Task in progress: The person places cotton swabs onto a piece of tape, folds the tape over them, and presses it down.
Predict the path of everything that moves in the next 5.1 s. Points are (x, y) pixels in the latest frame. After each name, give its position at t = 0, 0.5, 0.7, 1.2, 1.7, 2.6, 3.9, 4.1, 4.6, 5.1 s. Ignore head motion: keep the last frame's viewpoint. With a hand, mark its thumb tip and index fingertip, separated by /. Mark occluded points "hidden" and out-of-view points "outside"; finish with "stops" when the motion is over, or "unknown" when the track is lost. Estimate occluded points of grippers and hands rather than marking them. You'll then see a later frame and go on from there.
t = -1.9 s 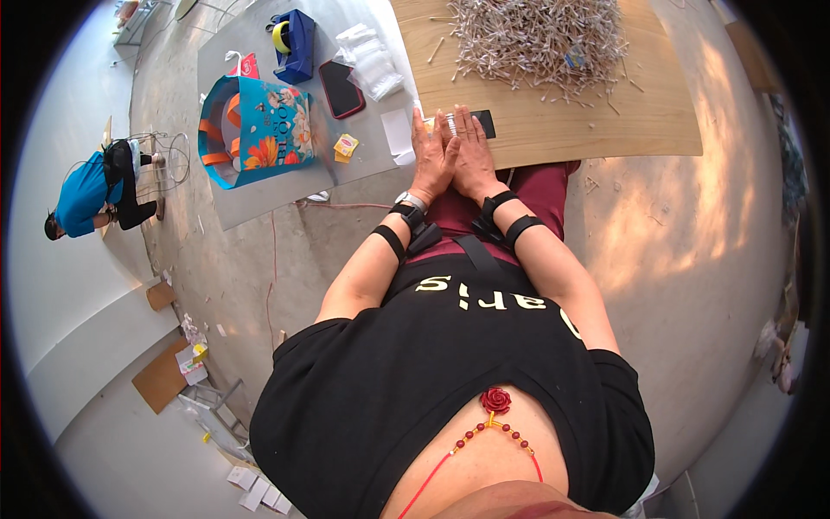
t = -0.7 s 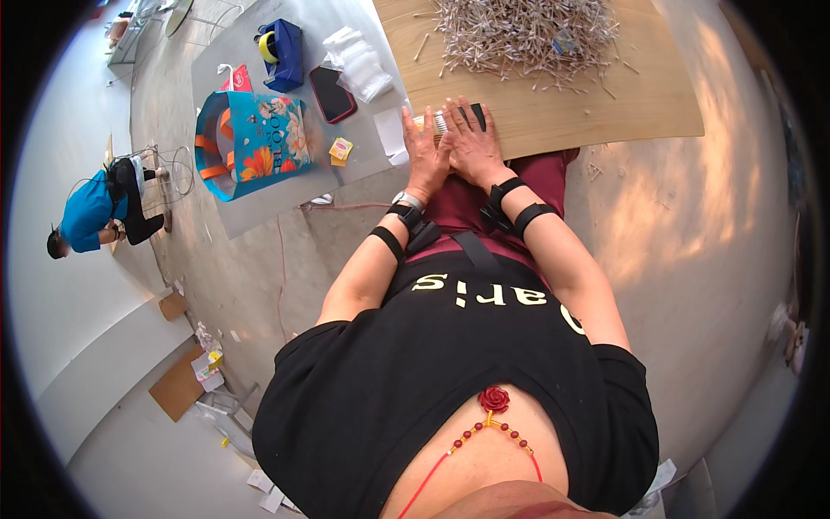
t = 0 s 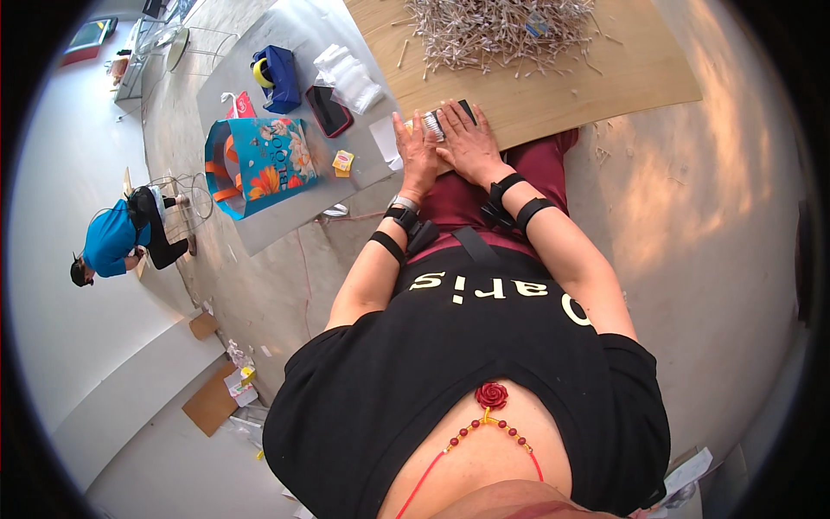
left hand: (433, 134)/(416, 113) (427, 132)/(412, 114) (416, 133)/(404, 115) (403, 149)/(391, 136) (416, 151)/(396, 144) (429, 153)/(395, 119) unknown
right hand: (438, 150)/(440, 112) (438, 149)/(435, 114) (439, 146)/(435, 113) (443, 143)/(444, 119) (444, 142)/(449, 133) stops

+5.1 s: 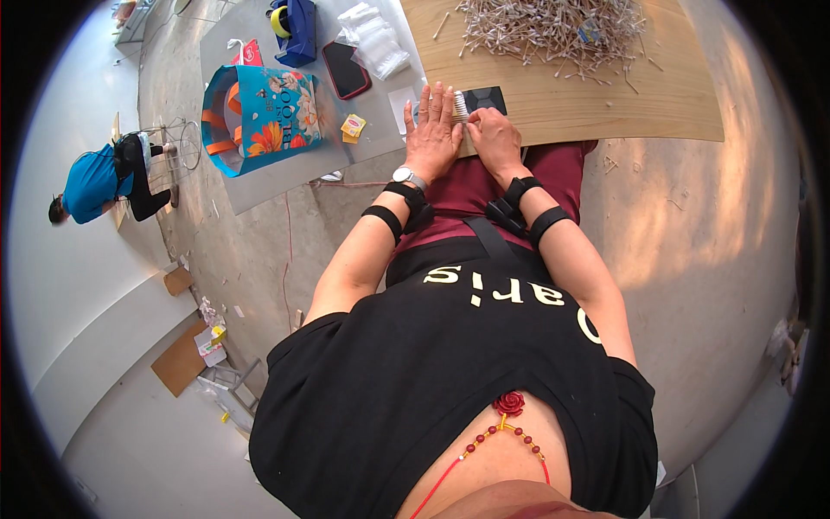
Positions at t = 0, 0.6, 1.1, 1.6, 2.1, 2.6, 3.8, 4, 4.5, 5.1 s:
right hand: (469, 124)/(473, 121) (468, 123)/(472, 121) (468, 123)/(471, 121) (464, 122)/(470, 118) (466, 121)/(470, 118) (465, 122)/(471, 119) (467, 124)/(470, 118) (469, 129)/(473, 102) (466, 138)/(467, 101) unknown

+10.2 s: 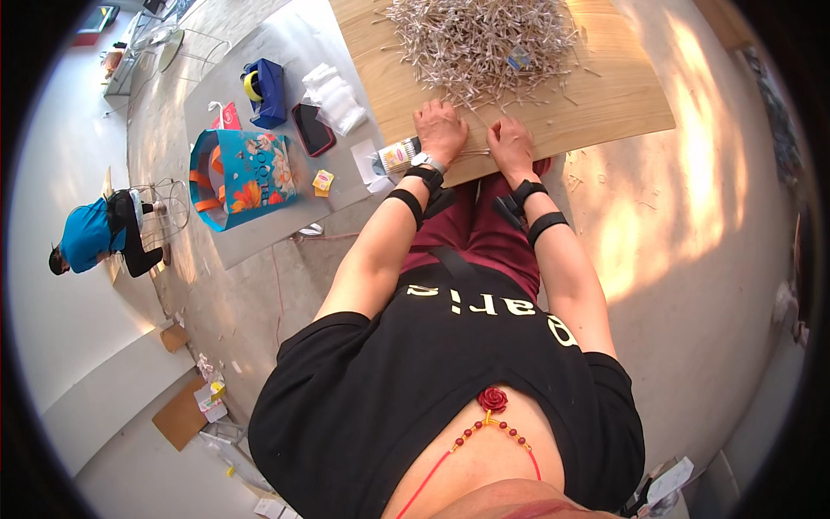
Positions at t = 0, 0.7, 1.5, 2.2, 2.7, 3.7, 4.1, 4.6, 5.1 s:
left hand: (463, 122)/(450, 113) (455, 134)/(454, 130) (458, 109)/(453, 105) (449, 126)/(445, 124) (460, 143)/(455, 139) (448, 117)/(443, 112) (445, 118)/(442, 115) (446, 124)/(442, 118) (429, 115)/(424, 110)
right hand: (490, 130)/(495, 130) (481, 143)/(484, 138) (490, 105)/(486, 102) (496, 96)/(498, 93) (474, 129)/(475, 124) (462, 113)/(469, 110) (481, 115)/(486, 115) (483, 124)/(486, 120) (506, 118)/(520, 116)

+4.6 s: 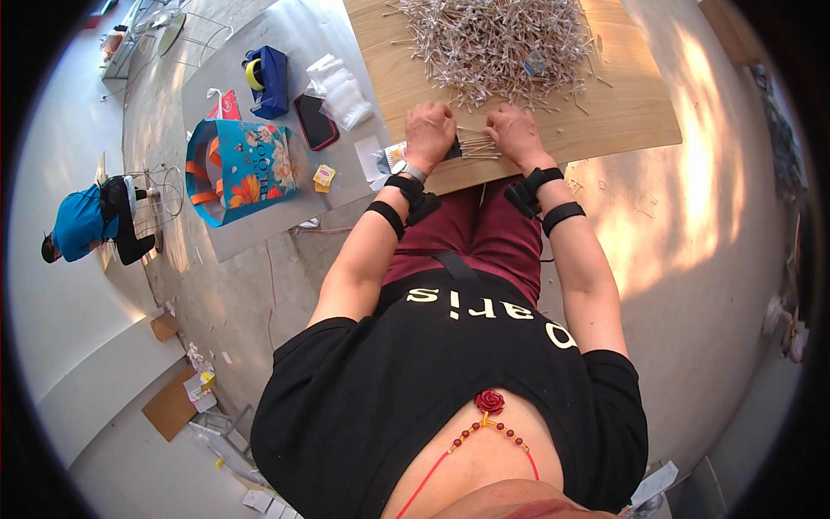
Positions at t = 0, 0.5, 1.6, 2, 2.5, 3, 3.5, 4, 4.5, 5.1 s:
left hand: (453, 124)/(450, 118) (436, 114)/(430, 108) (463, 134)/(464, 133) (463, 109)/(454, 106) (440, 122)/(435, 120) (449, 124)/(446, 120) (448, 126)/(445, 122) (449, 129)/(447, 125) (452, 129)/(449, 126) (459, 124)/(456, 121)
right hand: (490, 126)/(494, 123) (514, 121)/(528, 120) (490, 127)/(492, 125) (489, 119)/(491, 113) (485, 84)/(493, 88) (492, 82)/(495, 86) (491, 81)/(493, 85) (487, 82)/(490, 85) (486, 80)/(490, 84) (512, 79)/(512, 80)

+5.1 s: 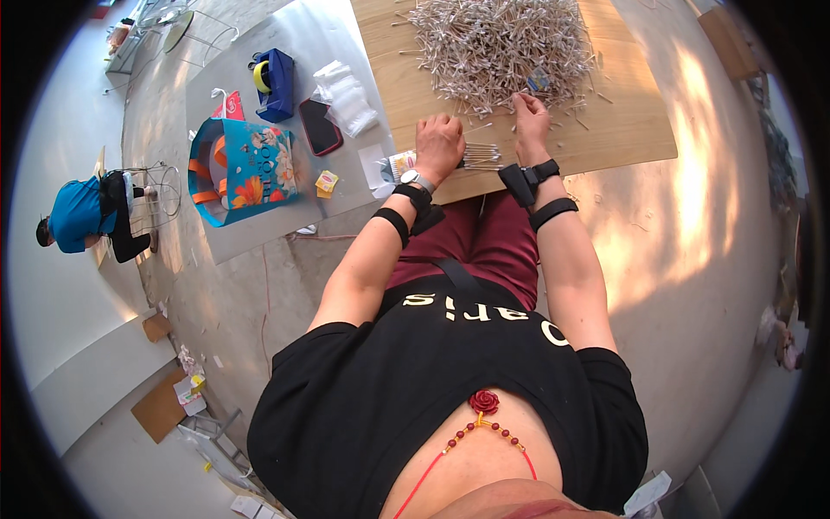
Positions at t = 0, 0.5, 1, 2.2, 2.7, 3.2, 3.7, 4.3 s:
bunch of cotton swabs: (482, 156) (482, 156) (482, 156) (499, 159) (501, 159) (500, 161) (495, 155) (495, 156)
left hand: (462, 135)/(459, 132) (465, 135)/(466, 133) (466, 142)/(468, 138) (479, 159)/(475, 155) (481, 158)/(477, 155) (482, 172)/(475, 139) (481, 163)/(470, 128) (479, 168)/(463, 129)
right hand: (514, 93)/(515, 93) (486, 122)/(486, 119) (481, 136)/(480, 133) (498, 163)/(501, 156) (492, 161)/(499, 156) (502, 156)/(503, 153) (503, 156)/(505, 153) (510, 145)/(512, 130)

